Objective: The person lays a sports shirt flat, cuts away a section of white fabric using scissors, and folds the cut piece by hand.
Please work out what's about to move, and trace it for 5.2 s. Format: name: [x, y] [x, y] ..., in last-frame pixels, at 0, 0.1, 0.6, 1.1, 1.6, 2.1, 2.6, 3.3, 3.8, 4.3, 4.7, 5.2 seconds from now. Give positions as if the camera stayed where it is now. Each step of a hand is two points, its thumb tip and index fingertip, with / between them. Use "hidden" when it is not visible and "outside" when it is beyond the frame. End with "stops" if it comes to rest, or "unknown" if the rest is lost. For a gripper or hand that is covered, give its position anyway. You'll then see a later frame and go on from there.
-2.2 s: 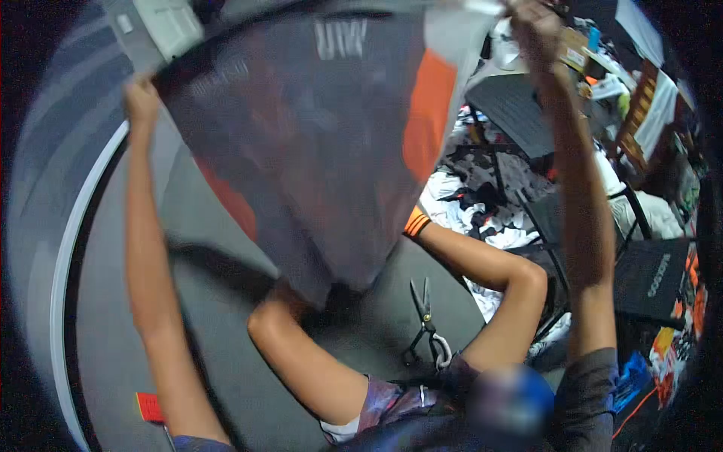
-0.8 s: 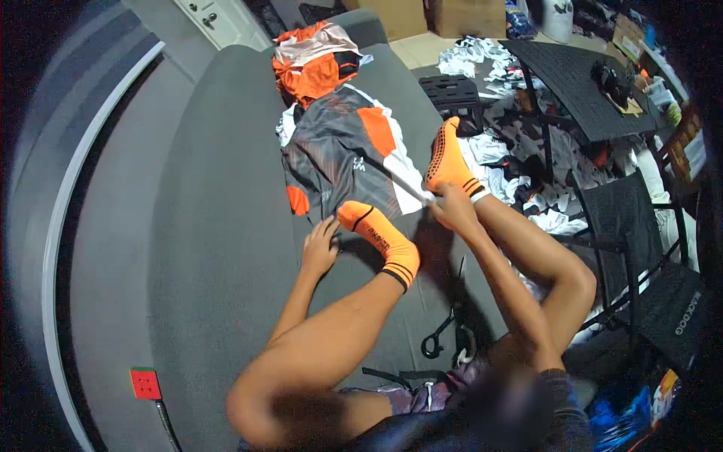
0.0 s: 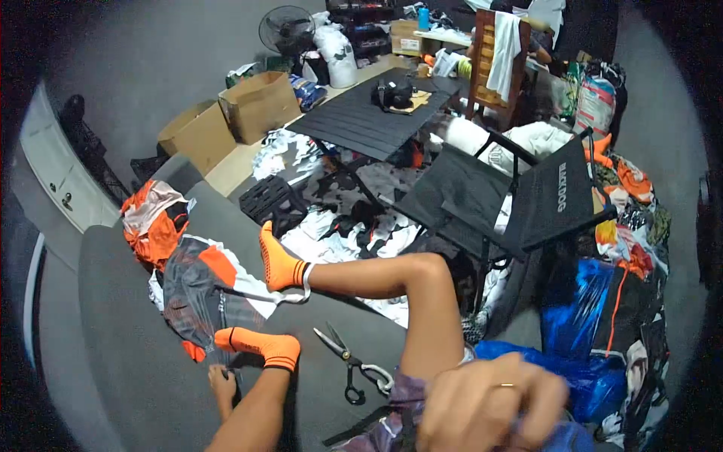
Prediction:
gray, orange and white sports shirt: [201, 282] [201, 281] [197, 280] [197, 282] [203, 284] [197, 285] [196, 289] [192, 281] [202, 298] [225, 311] [230, 312] [222, 299]
left hand: [252, 362]/[244, 351] [265, 369]/[258, 357] [293, 397]/[287, 386] [276, 373]/[271, 361] [224, 367]/[220, 357] [222, 373]/[219, 364] [237, 349]/[232, 341] [226, 308]/[217, 301] [204, 281]/[190, 277] [265, 373]/[257, 359] [272, 383]/[264, 367] [240, 428]/[229, 415]
right hand: [493, 445]/[463, 440] [492, 448]/[460, 433] [271, 293]/[268, 240] [353, 339]/[341, 280] [347, 400]/[348, 399] [276, 309]/[273, 304] [278, 303]/[273, 297] [297, 294]/[301, 293] [318, 297]/[320, 295] [334, 299]/[335, 296] [332, 303]/[337, 297] [333, 305]/[338, 300]

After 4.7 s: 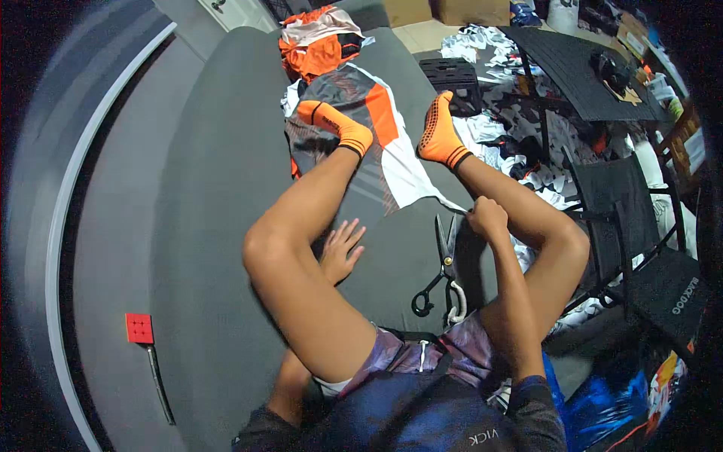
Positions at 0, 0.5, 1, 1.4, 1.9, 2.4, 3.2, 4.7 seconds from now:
gray, orange and white sports shirt: [361, 158] [362, 142] [361, 149] stops
large scissors with black and white handles: [447, 263] [447, 263] [447, 263] [446, 265] [449, 264] [451, 267] [430, 266] [430, 250]
left hand: [360, 249]/[364, 229] [299, 276]/[297, 256] [374, 216]/[358, 191] [383, 217]/[352, 195] [380, 222]/[349, 204] [382, 194]/[359, 178] stops
right hand: [473, 214]/[480, 212] [471, 216]/[478, 214] [425, 273]/[439, 248] [418, 314]/[426, 293] [430, 311]/[444, 293] [430, 308]/[449, 288] [421, 295]/[429, 294] [417, 268]/[435, 275]

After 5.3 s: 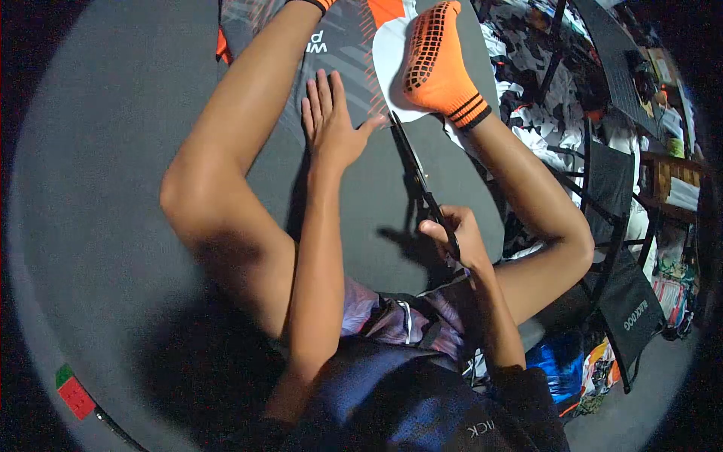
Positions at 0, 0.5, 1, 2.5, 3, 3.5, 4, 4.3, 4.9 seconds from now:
large scissors with black and white handles: [425, 185] [424, 185] [423, 186] [420, 183] [418, 179] [415, 176] [418, 180] [416, 174] [411, 165]
right hand: [420, 226]/[436, 235] [417, 224]/[435, 235] [417, 223]/[437, 236] [417, 219]/[434, 230] [412, 213]/[430, 226] [412, 212]/[427, 226] [413, 213]/[431, 227] [413, 210]/[428, 226] [407, 196]/[423, 215]

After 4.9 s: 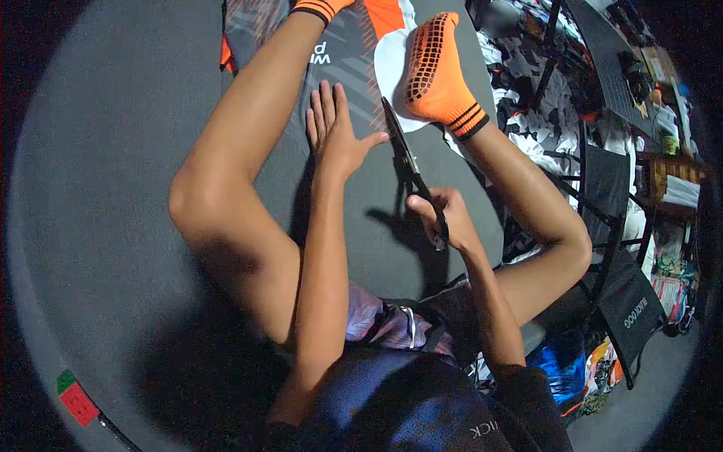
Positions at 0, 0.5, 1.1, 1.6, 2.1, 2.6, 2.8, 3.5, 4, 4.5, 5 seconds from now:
large scissors with black and white handles: [413, 169] [416, 179] [414, 175] [414, 177] [411, 171] [411, 174] [408, 166] [408, 166] [405, 164] [405, 163] [400, 154]
right hand: [410, 199]/[426, 218] [411, 208]/[428, 229] [410, 205]/[427, 227] [409, 207]/[424, 227] [406, 204]/[421, 225] [405, 205]/[417, 228] [404, 194]/[418, 224] [398, 194]/[417, 221] [395, 192]/[408, 218] [396, 194]/[407, 223] [392, 180]/[409, 214]

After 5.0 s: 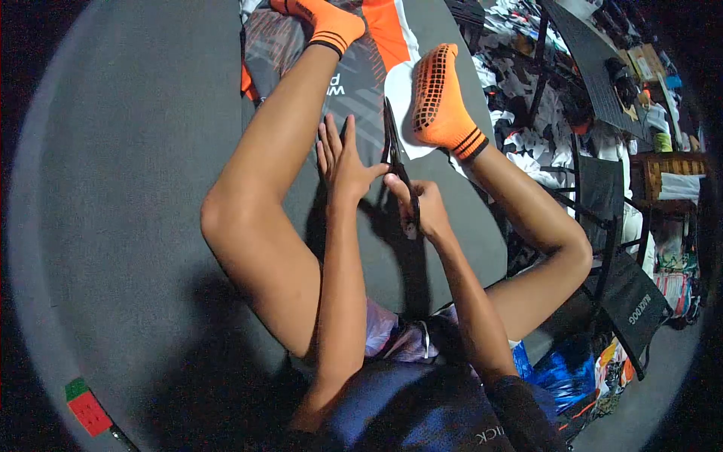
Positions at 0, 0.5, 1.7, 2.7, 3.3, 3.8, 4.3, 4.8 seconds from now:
gray, orange and white sports shirt: [356, 68] [356, 68] [356, 68] [356, 68] [356, 68] [353, 79] [346, 79] [340, 75]
large scissors with black and white handles: [398, 158] [396, 159] [395, 155] [394, 154] [392, 150] [386, 150] [381, 144] [371, 137]
right hand: [391, 178]/[407, 207] [387, 180]/[403, 207] [385, 173]/[398, 205] [385, 171]/[393, 203] [380, 164]/[387, 199] [373, 167]/[378, 201] [365, 159]/[371, 191] [351, 148]/[357, 181]

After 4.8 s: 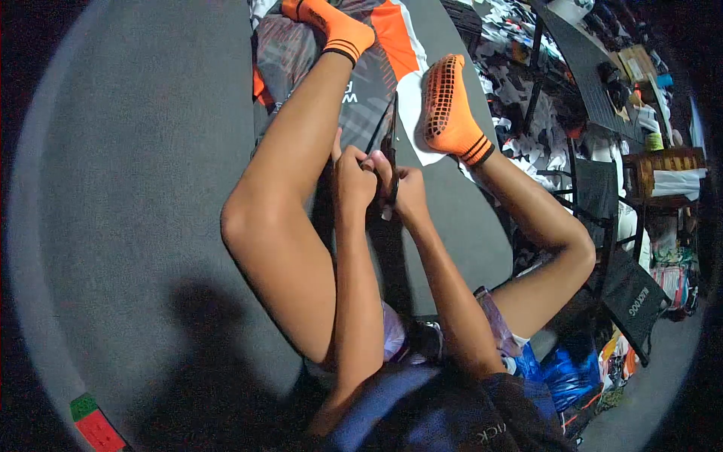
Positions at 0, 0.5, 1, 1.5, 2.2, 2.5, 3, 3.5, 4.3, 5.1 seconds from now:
gray, orange and white sports shirt: [366, 77] [390, 79] [387, 73] [391, 72] [438, 115] [446, 140] [432, 144] [439, 131] [428, 121] [442, 126]
large scissors with black and white handles: [393, 144] [418, 228] [440, 268] stops
left hand: [367, 162]/[361, 162] [392, 164]/[372, 144] [375, 161]/[368, 145] [368, 160]/[357, 152] [450, 213]/[441, 208] [489, 214]/[483, 211] [381, 186]/[332, 161] [386, 192]/[336, 165] [362, 189]/[328, 157] unknown
right hand: [377, 155]/[382, 190] [422, 262]/[424, 281] [434, 319]/[451, 307] [508, 267]/[504, 264] [512, 169]/[510, 165] [549, 179]/[553, 173] [500, 178]/[509, 163] [511, 178]/[513, 176] [509, 177]/[510, 173] [515, 175]/[516, 172]

